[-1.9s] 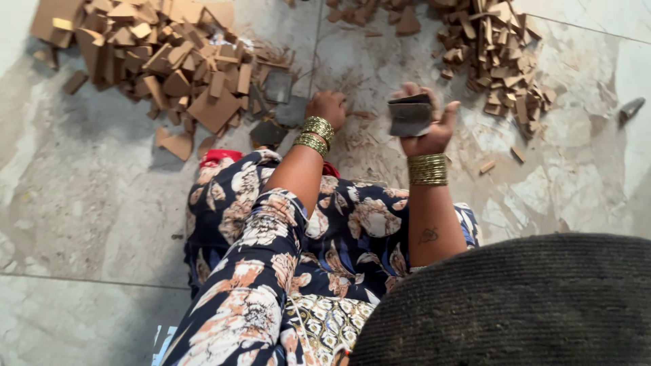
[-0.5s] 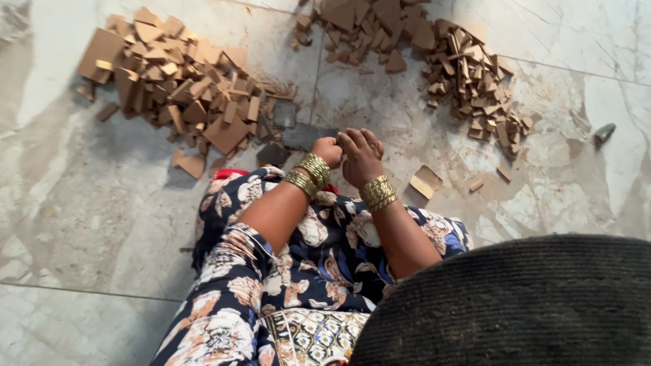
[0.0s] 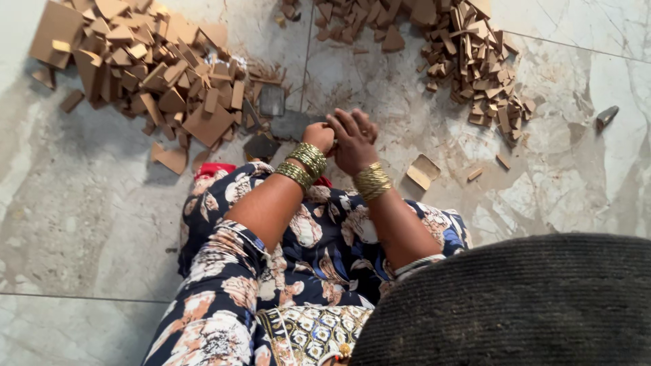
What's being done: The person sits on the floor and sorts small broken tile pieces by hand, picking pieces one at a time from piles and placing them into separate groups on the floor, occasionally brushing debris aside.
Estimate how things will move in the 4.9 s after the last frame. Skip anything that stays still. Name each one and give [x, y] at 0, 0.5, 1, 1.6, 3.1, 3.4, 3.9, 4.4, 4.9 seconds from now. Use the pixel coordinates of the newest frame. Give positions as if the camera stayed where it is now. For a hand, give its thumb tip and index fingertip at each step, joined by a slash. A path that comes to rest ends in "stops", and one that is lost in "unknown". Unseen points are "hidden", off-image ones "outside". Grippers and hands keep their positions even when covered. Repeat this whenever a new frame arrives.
folded dark grey sandpaper: hidden hidden hidden [340, 113] [348, 110] [346, 126] [353, 128] [360, 131] [367, 133]
left hand: [334, 128]/[340, 128] [333, 125]/[338, 124] [337, 126]/[338, 133] [340, 118]/[340, 124] [332, 117]/[335, 123] [326, 117]/[332, 121] [332, 118]/[338, 122] [330, 108]/[335, 124] [237, 58]/[208, 52]
right hand: [341, 137]/[335, 114] [348, 132]/[344, 106] [364, 121]/[357, 93] [350, 130]/[344, 103] [356, 122]/[350, 103] [350, 130]/[345, 110] [344, 132]/[334, 112] [333, 140]/[333, 122] [369, 133]/[368, 120]

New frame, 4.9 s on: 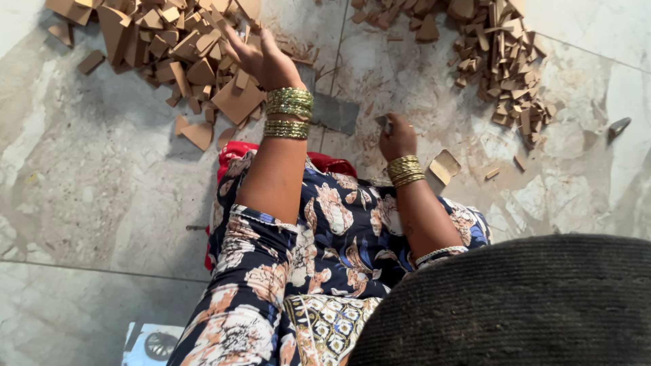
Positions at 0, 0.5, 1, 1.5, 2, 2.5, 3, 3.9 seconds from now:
folded dark grey sandpaper: [384, 123] [391, 124] [399, 124] [406, 115] [392, 123] [386, 123] [376, 129] [341, 131]
small narrow brown tile piece: hidden [347, 75] [382, 129] [373, 112] [382, 109] [383, 116] [369, 110] hidden
left hand: [266, 33]/[234, 23] [346, 54]/[345, 49] [386, 135]/[378, 132] [372, 117]/[367, 116] [373, 113]/[372, 116] [374, 118]/[375, 117] [365, 110]/[366, 106] [323, 56]/[329, 60]
right hand: [386, 124]/[386, 110] [367, 125]/[366, 117] [393, 113]/[400, 104] [401, 109]/[415, 96] [407, 101]/[397, 104] [406, 95]/[389, 104] [390, 98]/[380, 103] [350, 129]/[346, 116]

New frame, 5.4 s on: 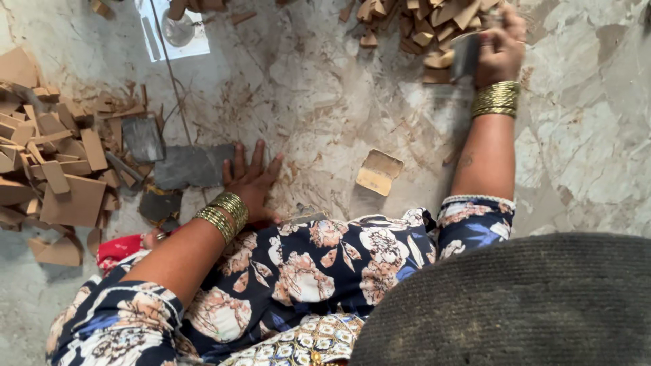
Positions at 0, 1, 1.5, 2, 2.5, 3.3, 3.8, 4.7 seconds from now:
folded dark grey sandpaper: [465, 56] [372, 46] [364, 118] [389, 20] [372, 48] [372, 48] [372, 48] [326, 74]
bunch of small brown tile fragments: [448, 25] [401, 70] [390, 102] [381, 91] [383, 109] [394, 111] stops
left hand: [278, 227]/[280, 155] [277, 221]/[280, 150] [283, 216]/[286, 144] [281, 227]/[283, 155] [280, 223]/[282, 151] [281, 224]/[286, 150] [284, 227]/[289, 154] [284, 218]/[291, 144]
right hand: [478, 23]/[478, 31] [376, 25]/[379, 1] [377, 85]/[371, 67] outside [423, 44]/[415, 42] [420, 57]/[423, 40] [434, 21]/outside [324, 103]/[336, 80]

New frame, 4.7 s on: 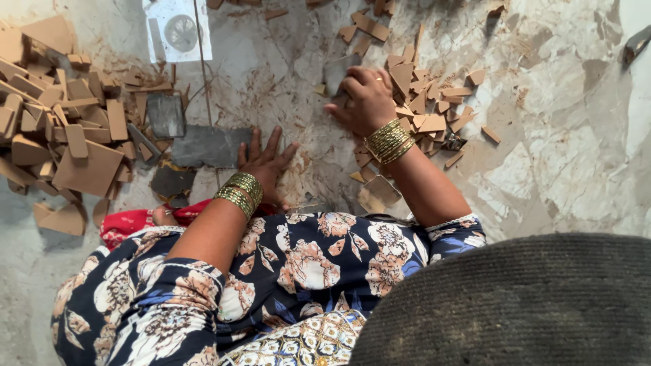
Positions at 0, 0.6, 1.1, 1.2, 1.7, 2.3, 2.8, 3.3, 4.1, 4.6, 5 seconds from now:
folded dark grey sandpaper: [341, 76] [391, 81] [363, 121] [357, 129] [328, 170] [326, 152] hidden hidden [300, 133] [255, 180] [262, 182]
rectangular brown tile strip: hidden hidden hidden hidden hidden [340, 113] [310, 133] [301, 119] [287, 129] [280, 114] [280, 120]
left hand: [282, 215]/[296, 143] [286, 213]/[300, 141] [289, 209]/[303, 136] [291, 207]/[305, 134] [303, 184]/[313, 125] [306, 133]/[298, 113] [293, 95]/[308, 89] [250, 101]/[312, 104] [244, 108]/[303, 112] [247, 98]/[301, 100] [241, 104]/[305, 117]
right hand: [333, 107]/[346, 87] [397, 82]/[407, 67] [369, 103]/[348, 88] [369, 99]/[354, 85] [332, 138]/[326, 118] [335, 126]/[332, 107] [297, 155]/[304, 114] [265, 192]/[259, 147] [307, 123]/[316, 84] [275, 174]/[275, 129] [274, 164]/[263, 134]

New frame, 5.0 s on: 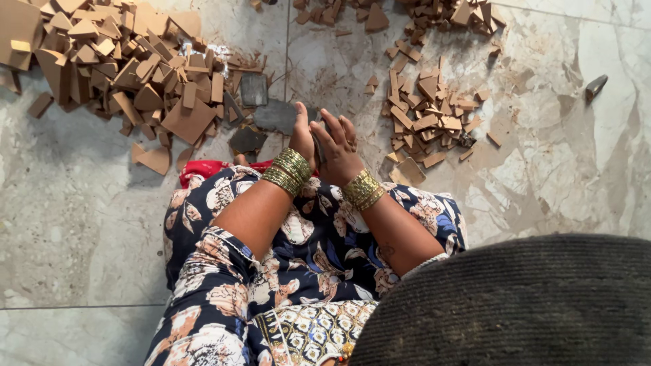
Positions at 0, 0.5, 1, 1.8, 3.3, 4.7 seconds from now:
folded dark grey sandpaper: [318, 148] [337, 130] [327, 132] hidden [329, 138] hidden
left hand: [295, 102]/[342, 119] [291, 103]/[325, 121] [285, 105]/[324, 123] [290, 105]/[325, 123] [308, 97]/[336, 116] [330, 112]/[338, 103]
right hand: [313, 154]/[313, 123] [336, 135]/[336, 101] [325, 141]/[327, 111] [319, 143]/[317, 118] [326, 141]/[326, 113] [333, 145]/[328, 107]

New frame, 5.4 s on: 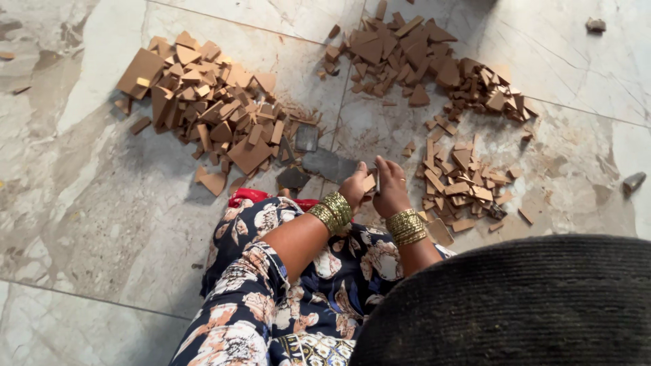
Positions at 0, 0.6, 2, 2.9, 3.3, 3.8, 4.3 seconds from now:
folded dark grey sandpaper: [377, 182] hidden [347, 192] hidden hidden hidden [342, 192]
rectangular brown tile strip: [368, 183] [356, 181] hidden [345, 182] [347, 179] hidden hidden
left hand: [360, 160]/[380, 170] [352, 158]/[370, 170] [332, 160]/[356, 171] [332, 161]/[357, 170] [334, 160]/[359, 168] [334, 158]/[359, 167] [331, 161]/[351, 168]
right hand: [372, 191]/[375, 159] [358, 192]/[363, 160] [345, 192]/[352, 161] [348, 194]/[356, 159] [351, 192]/[356, 159] [344, 192]/[350, 164] [341, 190]/[345, 163]

